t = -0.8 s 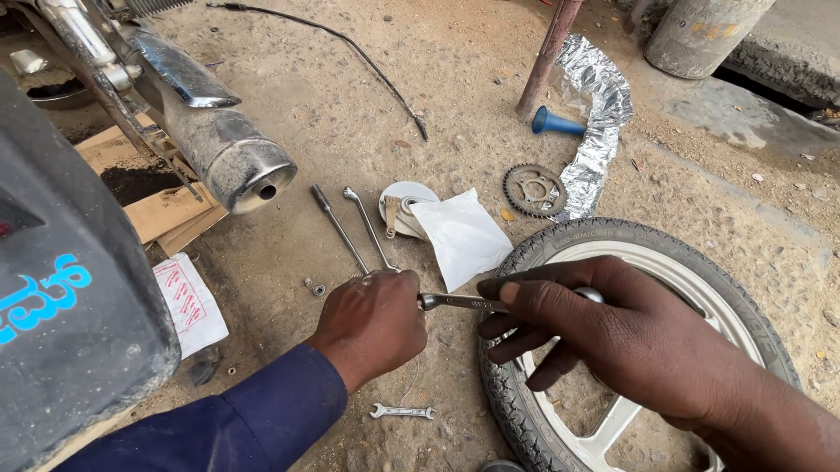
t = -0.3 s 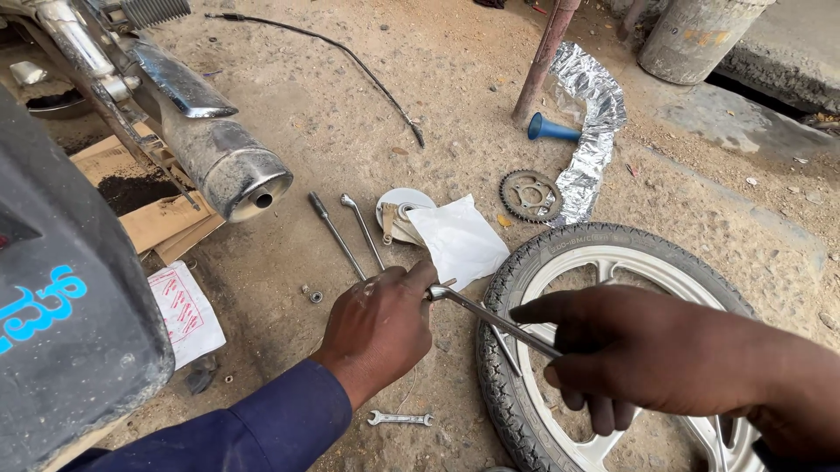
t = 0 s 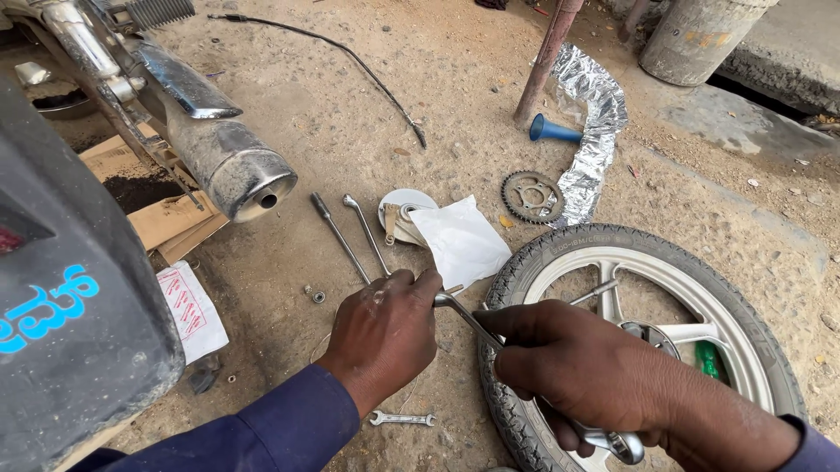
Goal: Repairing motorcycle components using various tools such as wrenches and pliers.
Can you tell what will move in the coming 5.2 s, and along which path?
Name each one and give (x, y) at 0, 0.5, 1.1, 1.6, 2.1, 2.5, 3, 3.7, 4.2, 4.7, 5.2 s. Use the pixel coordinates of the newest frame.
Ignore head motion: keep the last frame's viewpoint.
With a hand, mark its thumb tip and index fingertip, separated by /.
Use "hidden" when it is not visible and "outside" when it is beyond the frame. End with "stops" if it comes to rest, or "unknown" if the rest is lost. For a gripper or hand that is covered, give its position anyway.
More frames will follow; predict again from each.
long chrome ring spanner: (525, 363) (495, 346) (521, 318) (530, 347) (537, 331) (520, 342) (447, 396) (538, 361) (498, 352) (451, 408) (461, 421)
metal part with thin protruding rod: (450, 292) (439, 268) (452, 297) (491, 390) (487, 410) (470, 413) (475, 425) (483, 443) (438, 426) (410, 394) (385, 366)
left hand: (422, 315)/(423, 292) (429, 291)/(406, 283) (444, 314)/(420, 326) (483, 395)/(453, 416) (462, 414)/(430, 418) (427, 401)/(416, 413) (403, 393)/(391, 402) (469, 446)/(432, 468) (396, 414)/(386, 419) (380, 375)/(370, 381) (399, 365)/(376, 377)
right hand: (506, 372)/(486, 330) (499, 374)/(484, 323) (517, 345)/(530, 351) (519, 356)/(557, 339) (527, 329)/(547, 320) (517, 362)/(533, 343) (486, 422)/(513, 408) (518, 330)/(553, 323) (513, 335)/(534, 340) (491, 467)/(513, 442) outside

